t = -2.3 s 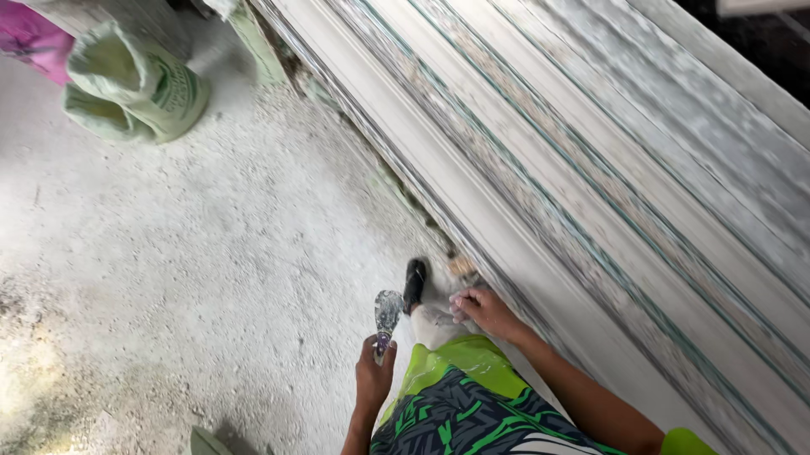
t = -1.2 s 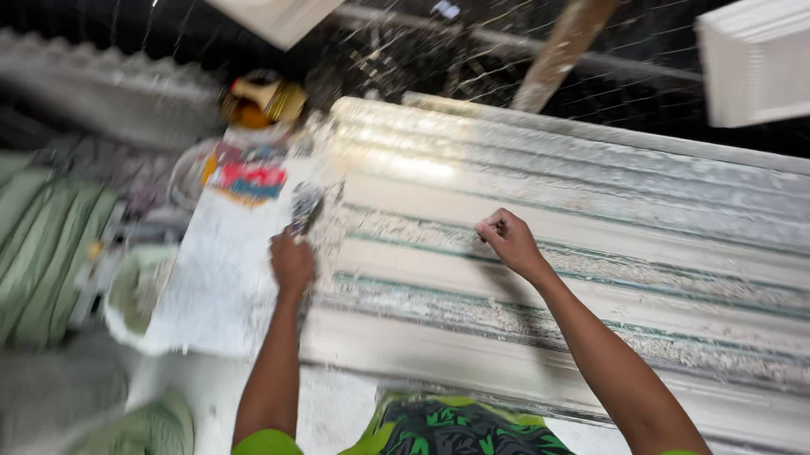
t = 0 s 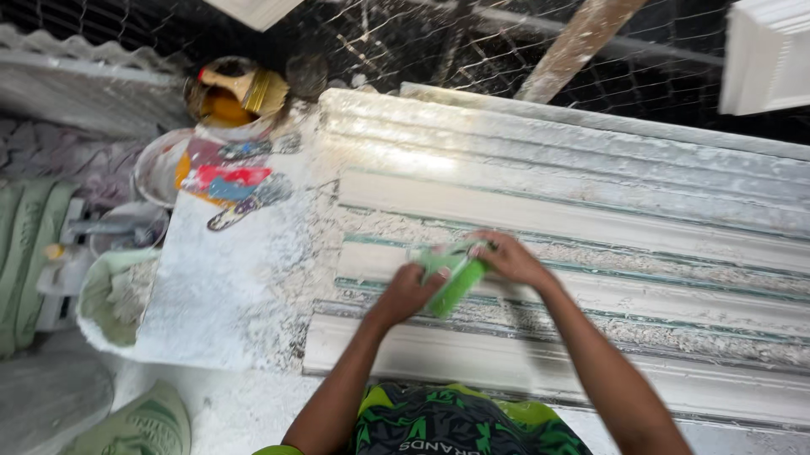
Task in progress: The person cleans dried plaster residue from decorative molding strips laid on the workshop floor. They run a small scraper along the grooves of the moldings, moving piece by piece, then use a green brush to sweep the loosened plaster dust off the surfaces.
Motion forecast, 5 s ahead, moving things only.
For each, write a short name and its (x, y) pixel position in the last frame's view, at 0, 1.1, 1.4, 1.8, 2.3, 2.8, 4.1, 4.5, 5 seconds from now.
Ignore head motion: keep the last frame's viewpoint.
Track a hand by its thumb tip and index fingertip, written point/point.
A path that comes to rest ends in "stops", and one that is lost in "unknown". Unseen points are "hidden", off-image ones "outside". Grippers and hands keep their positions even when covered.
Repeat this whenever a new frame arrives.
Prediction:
green hand brush: (452, 277) (334, 215) (439, 218) (434, 206) (365, 157) (427, 175) (541, 175) (550, 200) (453, 179)
left hand: (440, 275)/(441, 276) (344, 229)/(338, 223) (432, 230)/(435, 219) (454, 221)/(438, 191) (354, 163)/(355, 151) (419, 177)/(418, 181) (515, 182)/(525, 166) (557, 191)/(556, 188) (427, 168)/(403, 156)
right hand: (472, 250)/(464, 245) (512, 245)/(514, 228) (514, 249)/(520, 229) (515, 250)/(519, 235) (513, 253)/(516, 239) (526, 260)/(528, 244) (599, 258)/(602, 240) (658, 269)/(667, 252) (645, 276)/(652, 256)

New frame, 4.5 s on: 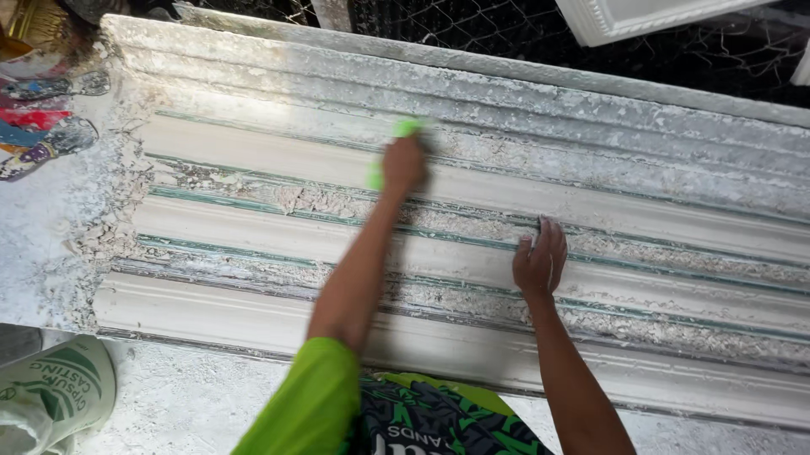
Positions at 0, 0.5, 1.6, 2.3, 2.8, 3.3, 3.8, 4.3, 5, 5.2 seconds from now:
green hand brush: (397, 149) (223, 121) (397, 192) (270, 167) (319, 185) (375, 233) (171, 240) (151, 227) (146, 165) (125, 164)
left hand: (414, 139)/(415, 136) (227, 107)/(205, 93) (375, 189)/(347, 162) (259, 167)/(269, 170) (300, 191)/(284, 165) (366, 240)/(365, 218) (193, 238)/(166, 218) (176, 240)/(159, 202) (129, 164)/(132, 155) (153, 161)/(155, 166)
right hand: (526, 233)/(542, 213) (515, 240)/(531, 218) (565, 237)/(575, 219) (528, 215)/(527, 212) (480, 222)/(479, 208) (428, 239)/(425, 233) (346, 268)/(350, 258) (374, 281)/(377, 270) (371, 296)/(376, 283) (373, 300)/(378, 288)

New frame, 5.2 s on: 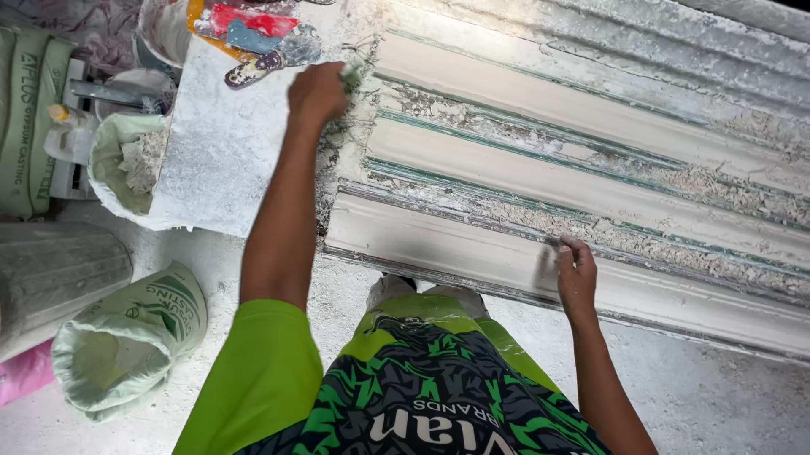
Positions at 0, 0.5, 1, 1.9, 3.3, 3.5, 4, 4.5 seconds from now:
green hand brush: (347, 83) (477, 126) (521, 133) (471, 183) (296, 239) (454, 292) (287, 167) (278, 212)
left hand: (381, 83)/(368, 90) (469, 115)/(467, 125) (518, 145)/(526, 103) (450, 196)/(443, 170) (294, 245)/(279, 228) (456, 293)/(439, 264) (284, 187)/(290, 156) (277, 243)/(278, 229)
right hand: (559, 245)/(558, 234) (542, 246)/(548, 232) (563, 241)/(580, 224) (567, 246)/(581, 227) (598, 315)/(587, 322) (592, 312)/(571, 319) (532, 305)/(524, 301) (517, 304)/(510, 299)

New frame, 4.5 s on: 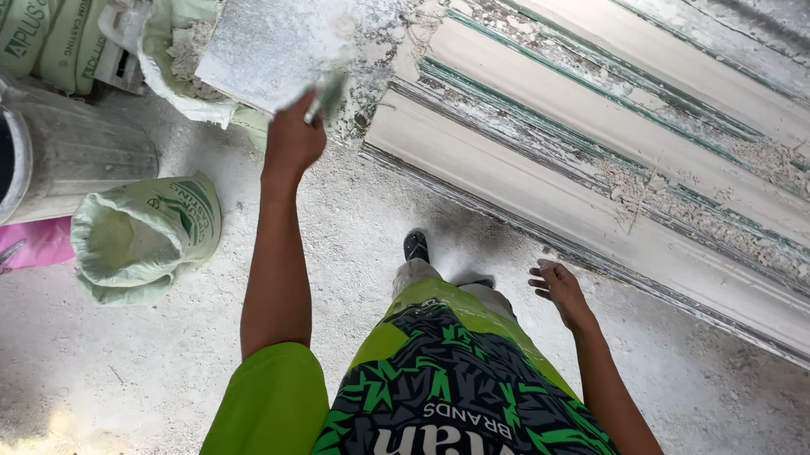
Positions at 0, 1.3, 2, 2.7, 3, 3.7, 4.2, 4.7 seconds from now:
green hand brush: (327, 97) (652, 354) (695, 276) (592, 169) (613, 193) (679, 237) (589, 116) (603, 58)
left hand: (320, 128)/(322, 120) (650, 347)/(642, 308) (693, 263)/(674, 226) (585, 171)/(564, 134) (617, 195)/(590, 161) (679, 235)/(659, 202) (597, 92)/(582, 99) (614, 46)/(568, 28)
right hand: (543, 262)/(535, 259) (715, 317)/(655, 311) (759, 289)/(744, 279) (741, 247)/(759, 228) (744, 260)/(763, 240) (753, 273)/(777, 252) (756, 265)/(772, 250) (750, 260)/(776, 248)

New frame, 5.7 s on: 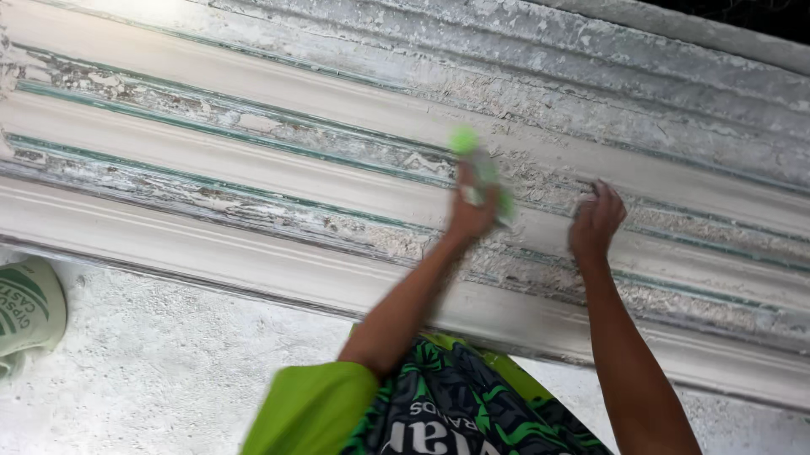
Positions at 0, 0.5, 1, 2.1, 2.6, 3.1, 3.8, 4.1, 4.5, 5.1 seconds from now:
green hand brush: (481, 177) (375, 103) (327, 42) (529, 189) (427, 187) (283, 184) (307, 224) (436, 239) (490, 303) (271, 292)
left hand: (480, 172)/(460, 135) (372, 78)/(354, 62) (327, 32)/(309, 19) (521, 186)/(495, 149) (420, 169)/(420, 173) (302, 175)/(258, 150) (312, 208)/(273, 179) (417, 234)/(404, 199) (479, 280)/(474, 246) (272, 310)/(239, 287)
right hand: (589, 193)/(592, 178) (578, 188)/(598, 166) (595, 199)/(616, 174) (605, 199)/(590, 205) (615, 218)/(601, 214) (587, 235)/(589, 217) (578, 275)/(573, 272) (544, 256)/(542, 253) (543, 316)/(543, 307) (538, 380)/(523, 368)

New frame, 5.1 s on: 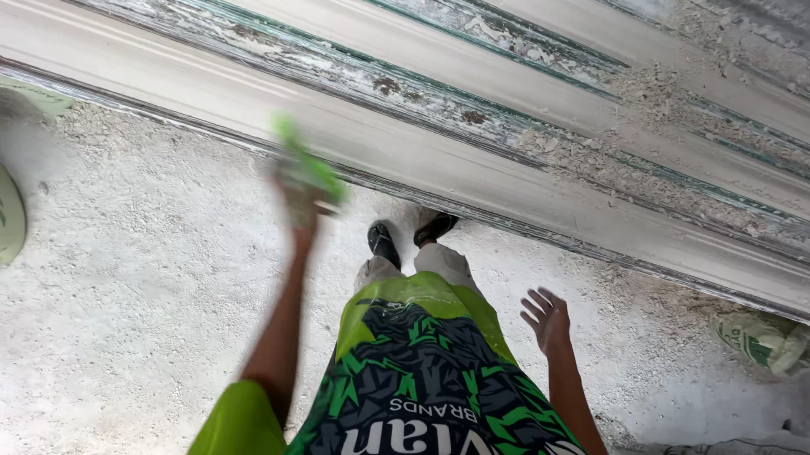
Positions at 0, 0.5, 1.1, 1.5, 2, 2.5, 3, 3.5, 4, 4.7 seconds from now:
green hand brush: (305, 166) (321, 155) (558, 236) (578, 263) (511, 223) (522, 165) (581, 183) (616, 208) (600, 188) (667, 190)
left hand: (306, 183)/(269, 157) (318, 176)/(295, 138) (530, 248)/(527, 213) (567, 266)/(550, 234) (515, 230)/(483, 201) (514, 170)/(493, 136) (567, 169)/(551, 135) (604, 195)/(583, 156) (593, 189)/(576, 148) (656, 185)/(648, 143)
right hand: (558, 286)/(539, 280) (580, 271)/(560, 267) (621, 262)/(597, 251) (645, 270)/(605, 263) (645, 284)/(619, 286) (643, 268)/(629, 268) (659, 211)/(666, 194) (661, 190)/(677, 168) (661, 204)/(681, 179) (664, 204)/(685, 185)

